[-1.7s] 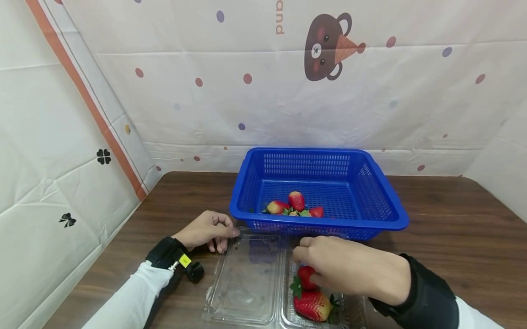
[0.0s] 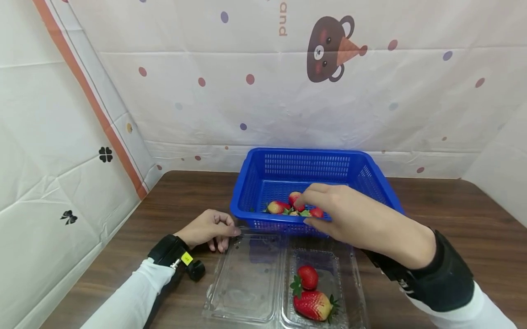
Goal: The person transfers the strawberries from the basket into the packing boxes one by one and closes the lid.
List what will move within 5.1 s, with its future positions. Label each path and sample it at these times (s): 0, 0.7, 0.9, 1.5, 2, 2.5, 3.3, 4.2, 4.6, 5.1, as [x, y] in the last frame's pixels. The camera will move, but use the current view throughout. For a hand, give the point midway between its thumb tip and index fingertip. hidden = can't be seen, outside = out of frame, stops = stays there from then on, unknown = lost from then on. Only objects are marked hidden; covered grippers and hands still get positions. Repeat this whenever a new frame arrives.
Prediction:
right hand: [303, 221] [305, 204] [308, 204] [308, 212] [307, 215] [302, 218] [302, 219] [305, 218] stops

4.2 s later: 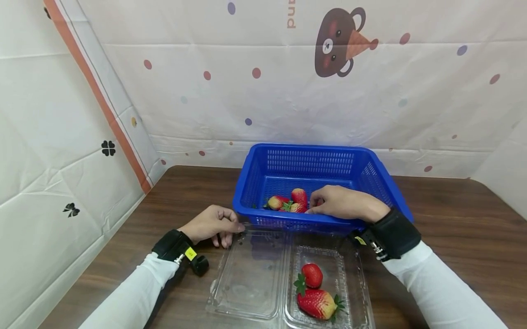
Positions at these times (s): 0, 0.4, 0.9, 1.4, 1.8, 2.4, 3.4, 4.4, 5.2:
red strawberry with pale shoulder and light green leaves: hidden hidden hidden [322, 206] [323, 202] [324, 207] [317, 220] [327, 242] [327, 270]
right hand: [311, 216] [312, 215] [311, 213] [311, 209] [313, 206] [312, 212] [304, 233] [314, 257] [321, 287]

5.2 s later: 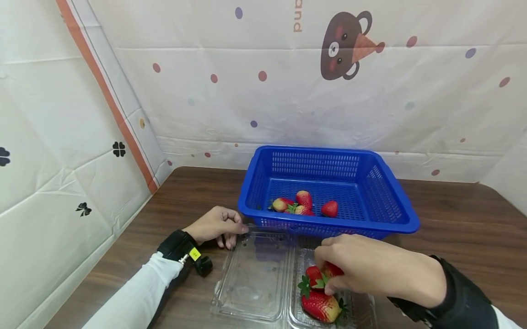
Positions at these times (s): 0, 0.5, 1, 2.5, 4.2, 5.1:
red strawberry with pale shoulder and light green leaves: [331, 272] [331, 274] [330, 277] [332, 280] [336, 281] [336, 281]
right hand: [324, 289] [327, 290] [327, 291] [328, 288] [330, 218] [338, 214]

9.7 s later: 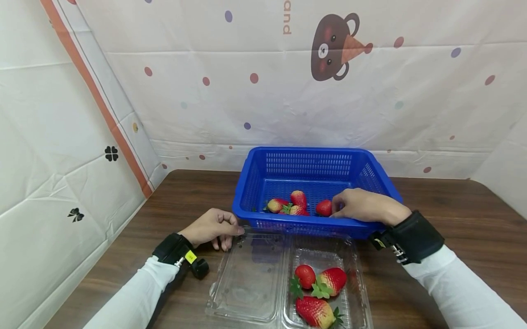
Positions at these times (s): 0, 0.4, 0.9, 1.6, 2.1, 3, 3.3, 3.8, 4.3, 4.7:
right hand: [335, 220] [332, 221] [334, 220] [331, 219] [333, 217] [333, 209] [332, 207] [332, 204] [328, 207] [325, 215]

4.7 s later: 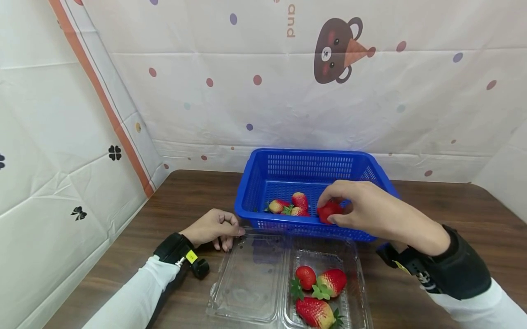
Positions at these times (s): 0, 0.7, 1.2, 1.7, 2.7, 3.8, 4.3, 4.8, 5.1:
deep red strawberry: [331, 212] [328, 228] [326, 243] [323, 250] [320, 258] [317, 262] stops
right hand: [327, 216] [323, 235] [322, 254] [320, 263] [316, 269] [315, 274] stops

